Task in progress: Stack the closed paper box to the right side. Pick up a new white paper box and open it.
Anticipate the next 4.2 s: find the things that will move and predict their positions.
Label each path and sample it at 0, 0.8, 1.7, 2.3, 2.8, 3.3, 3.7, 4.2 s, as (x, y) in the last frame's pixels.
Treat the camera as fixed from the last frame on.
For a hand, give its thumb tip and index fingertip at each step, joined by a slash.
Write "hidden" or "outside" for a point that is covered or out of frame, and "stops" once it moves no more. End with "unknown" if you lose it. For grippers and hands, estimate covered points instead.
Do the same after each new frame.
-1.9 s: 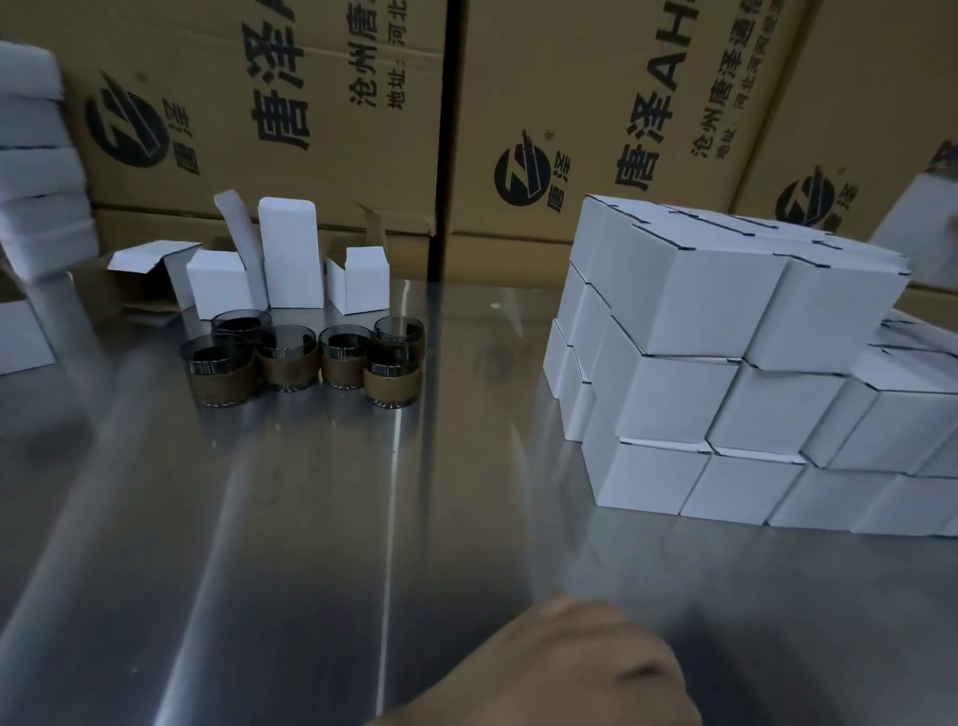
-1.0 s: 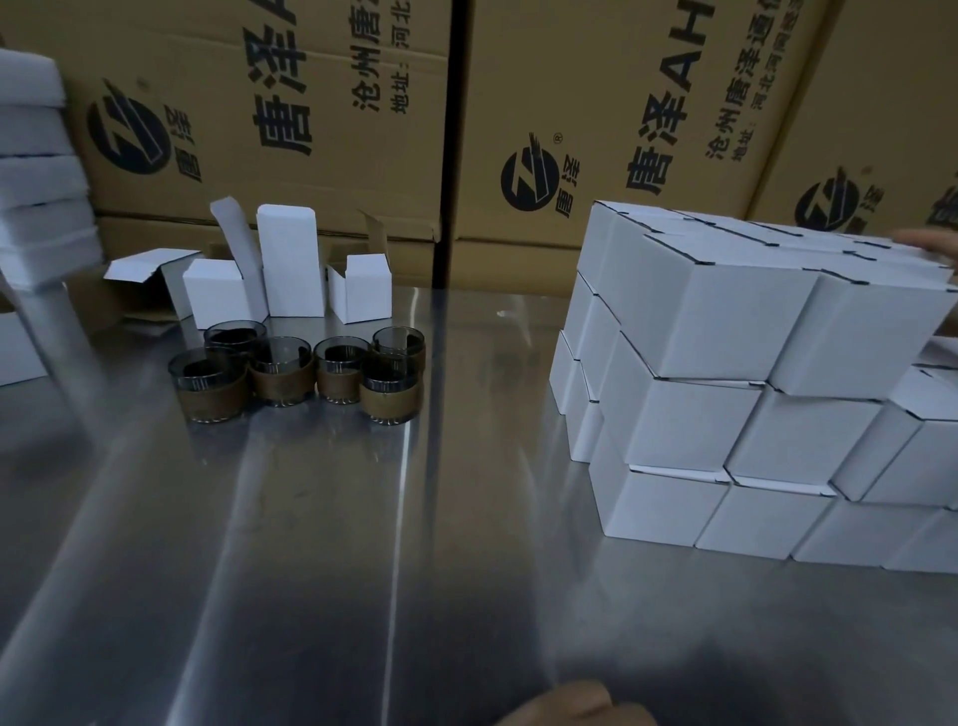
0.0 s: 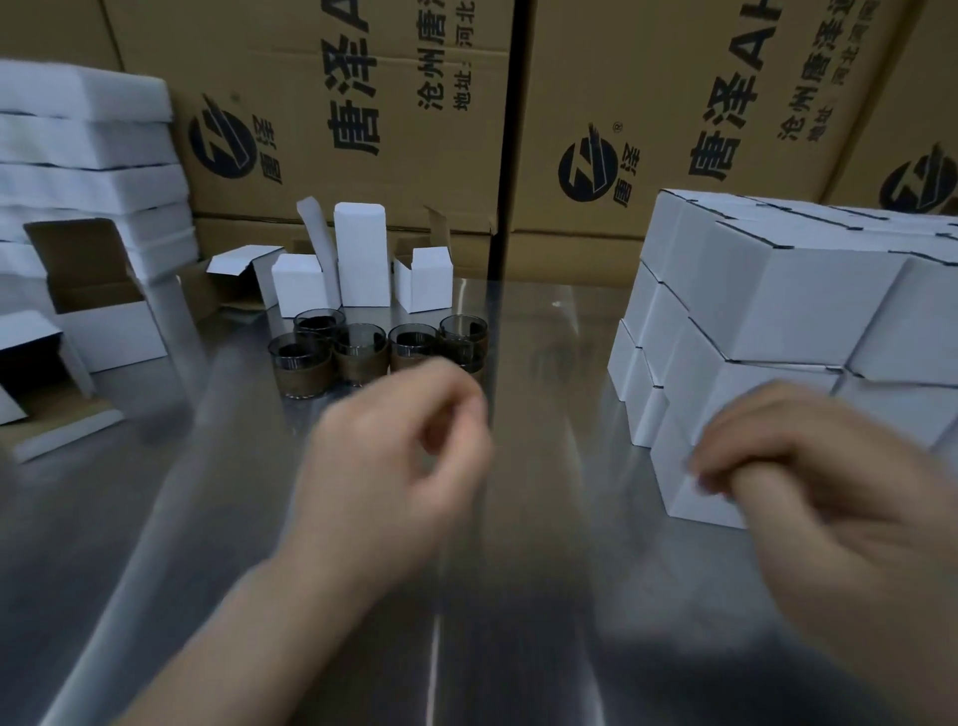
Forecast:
white paper box: (102, 322) (102, 322) hidden hidden (260, 319) (301, 279) (578, 338) (657, 393)
white paper box: (33, 382) (33, 382) hidden hidden (139, 367) (185, 378) (427, 395) (519, 400)

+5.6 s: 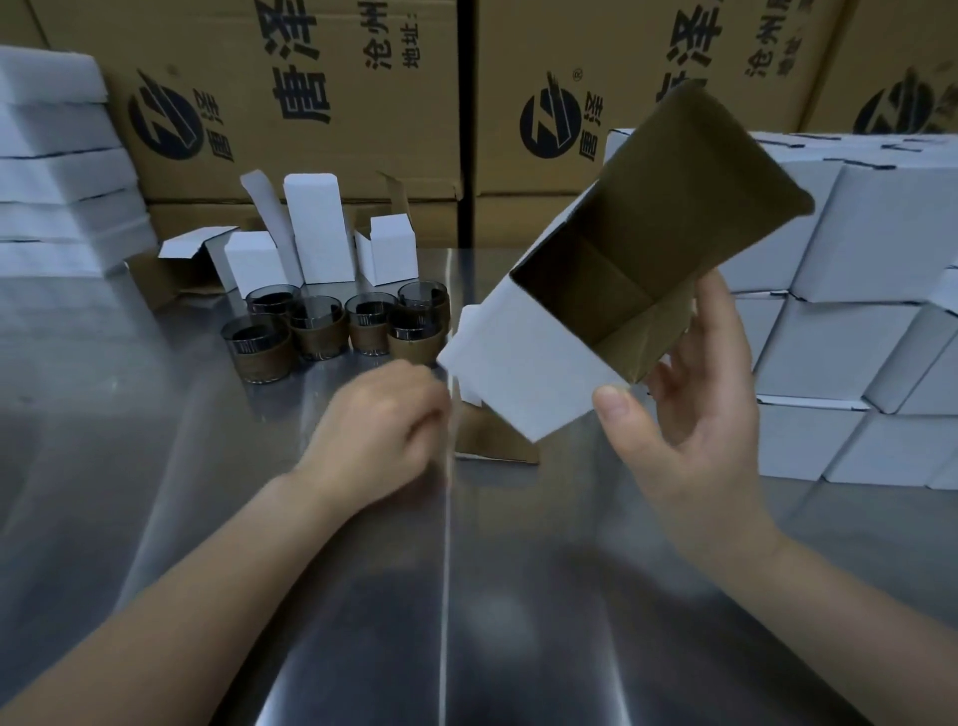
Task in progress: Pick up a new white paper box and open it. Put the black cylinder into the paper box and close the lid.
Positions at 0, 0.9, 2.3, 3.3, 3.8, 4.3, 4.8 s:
white paper box: (569, 326) (467, 451) (498, 480) (493, 443) (502, 449) (509, 459) (517, 463)
black glass cylinder with brown band: (416, 335) (411, 342) (543, 397) (455, 341) (503, 370) (508, 404) (508, 427)
left hand: (423, 411)/(434, 424) (429, 347)/(417, 343) (529, 375)/(518, 325) (506, 442)/(450, 340) (511, 459)/(457, 347) (522, 476)/(473, 354) (531, 483)/(492, 356)
right hand: (594, 375)/(667, 259) (506, 474)/(528, 350) (573, 384)/(544, 325) (462, 348)/(463, 278) (492, 396)/(486, 296) (493, 435)/(531, 371) (495, 458)/(534, 405)

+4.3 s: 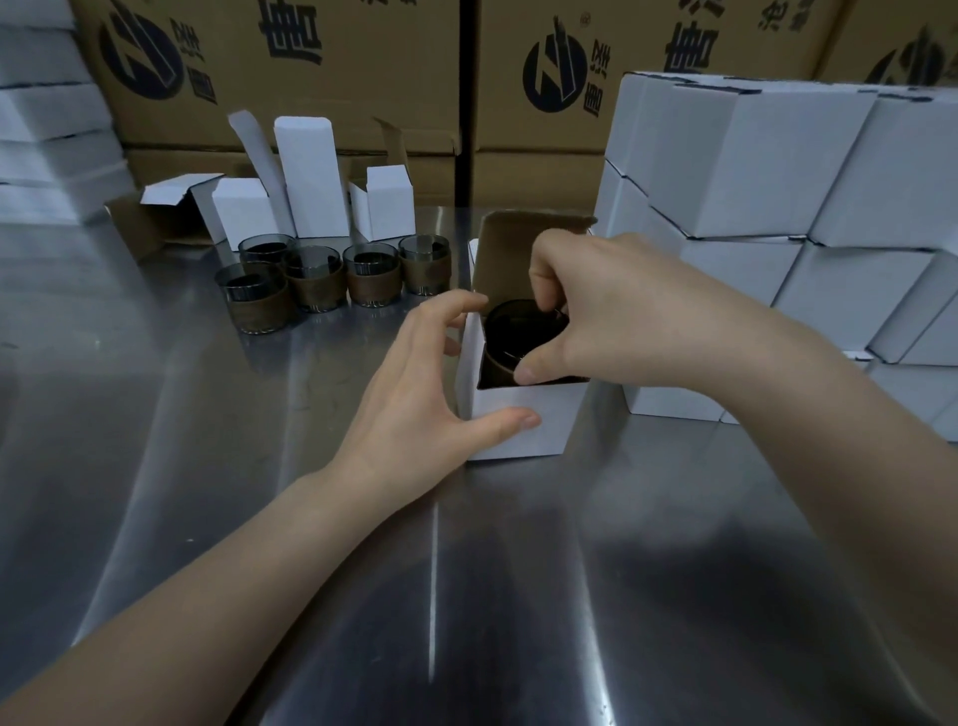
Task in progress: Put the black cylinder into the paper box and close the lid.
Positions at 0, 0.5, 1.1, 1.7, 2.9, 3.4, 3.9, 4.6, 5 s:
white paper box: (521, 401) (529, 405) (534, 405) (502, 386) (488, 387) stops
black glass cylinder with brown band: (522, 344) (521, 369) (530, 373) (530, 373) hidden hidden hidden hidden hidden
left hand: (535, 417)/(488, 293) (543, 424)/(506, 297) (543, 420)/(503, 305) (504, 374)/(496, 315) (490, 376)/(482, 336) (477, 363)/(475, 327) (484, 361)/(496, 330) (472, 362)/(500, 328) (475, 363)/(498, 309)
right hand: (506, 377)/(547, 311) (507, 401)/(548, 347) (495, 346)/(535, 326) (527, 326)/(537, 270) (512, 384)/(506, 319) (514, 350)/(504, 308) (511, 362)/(489, 322) (516, 353)/(490, 336) (516, 351)/(481, 335)

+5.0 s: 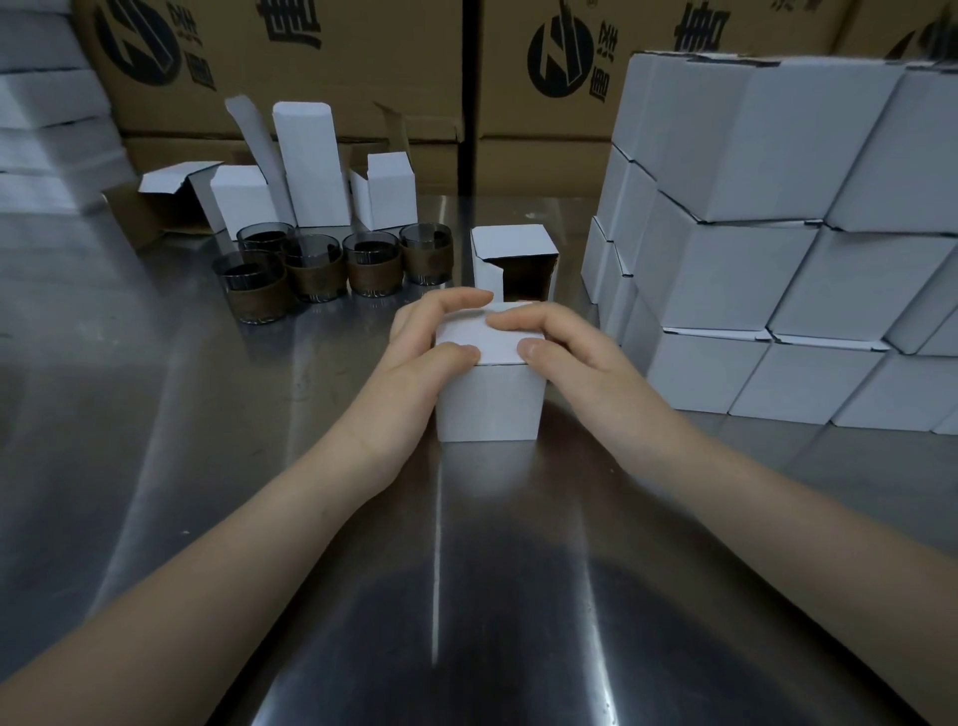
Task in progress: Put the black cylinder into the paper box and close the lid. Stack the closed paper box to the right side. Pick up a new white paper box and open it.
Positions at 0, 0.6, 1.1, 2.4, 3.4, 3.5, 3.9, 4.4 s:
white paper box: (489, 379) (519, 388) (528, 389) (532, 269) (565, 244) stops
white paper box: (513, 263) (521, 265) (488, 271) (370, 342) (466, 358) (466, 358) (461, 362) (479, 357)
left hand: (477, 353)/(500, 297) (493, 249)/(529, 254) (454, 256)/(471, 254) (371, 262)/(399, 275) (437, 295)/(464, 232) (424, 291)/(404, 216) (428, 295)/(413, 283) (384, 296)/(408, 259)
right hand: (519, 340)/(483, 324) (500, 405)/(505, 326) (508, 403)/(518, 330) (568, 280)/(554, 256) (557, 278)/(541, 219) (541, 291)/(530, 234) (468, 316)/(493, 269) (562, 313)/(527, 273)

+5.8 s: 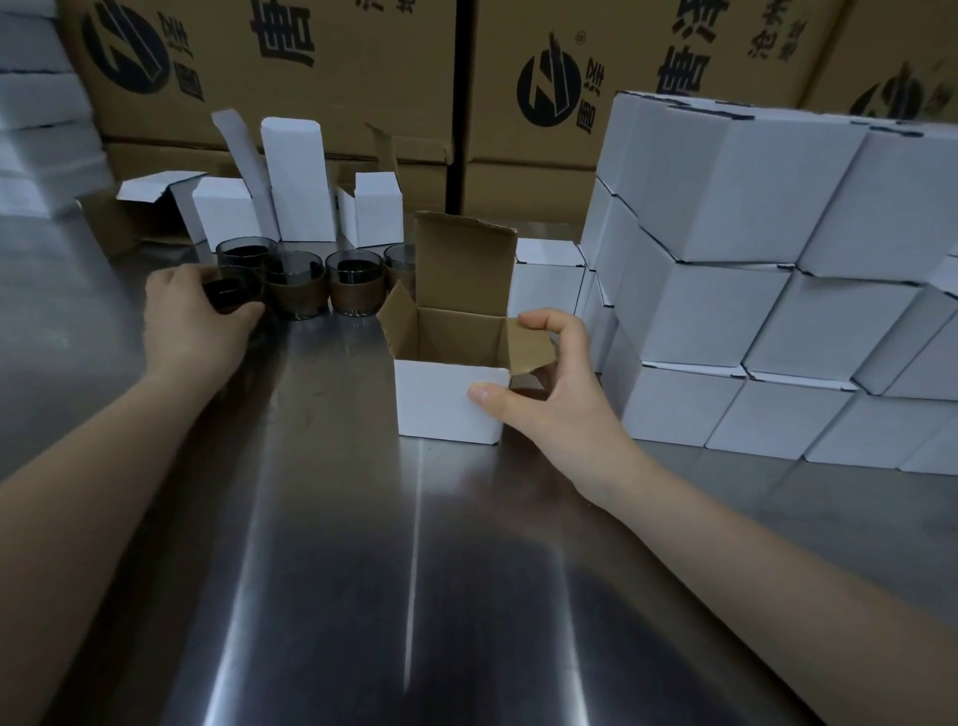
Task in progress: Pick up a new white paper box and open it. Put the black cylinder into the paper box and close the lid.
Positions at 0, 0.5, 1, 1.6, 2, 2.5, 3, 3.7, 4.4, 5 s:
white paper box: (452, 377) (454, 383) (459, 406) (459, 406) (459, 406) (470, 397) stops
black glass cylinder with brown band: (232, 296) (238, 254) (438, 288) (475, 337) (482, 319) (473, 334) (460, 362) (470, 375) (464, 379) (464, 379)
left hand: (255, 302)/(214, 273) (276, 258)/(201, 206) (457, 292)/(378, 185) (463, 320)/(422, 227) (451, 311)/(388, 211) (482, 416)/(420, 283) (493, 425)/(438, 282) (485, 420)/(452, 291) (480, 420)/(463, 320) (479, 389)/(473, 321)
right hand: (468, 383)/(520, 315) (466, 386)/(516, 315) (547, 335)/(561, 278) (516, 298)/(510, 224) (516, 278)/(526, 199) (459, 319)/(503, 252) (453, 358)/(493, 315) (453, 373)/(480, 341) (563, 308)/(541, 281) (493, 343)/(505, 308)

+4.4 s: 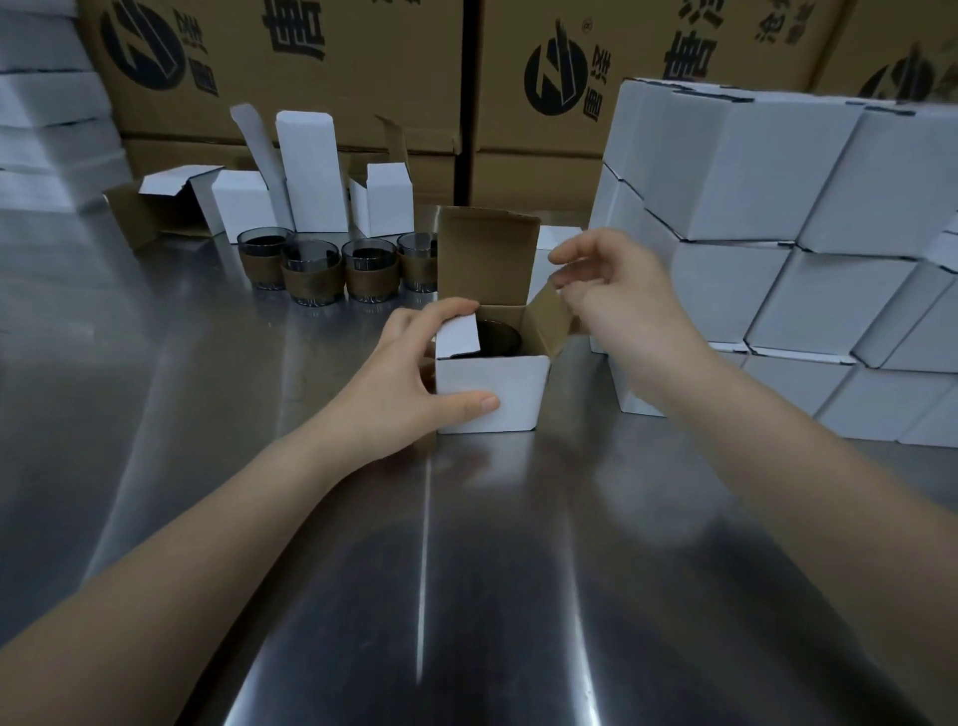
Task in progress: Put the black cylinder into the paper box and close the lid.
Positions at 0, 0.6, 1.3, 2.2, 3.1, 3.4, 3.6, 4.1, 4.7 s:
left hand: (494, 396)/(477, 301) (494, 363)/(486, 302) (502, 346)/(481, 298) (505, 372)/(448, 279) (443, 303)/(470, 298) (461, 341)/(452, 266) (461, 344)/(438, 246) (410, 344)/(475, 321) (473, 357)/(487, 319)
right hand: (572, 289)/(551, 263) (506, 323)/(517, 291) (505, 342)/(492, 298) (498, 373)/(547, 381) (522, 318)/(522, 381) (503, 334)/(522, 309) (509, 335)/(526, 251) (517, 334)/(504, 324) (509, 350)/(531, 347)

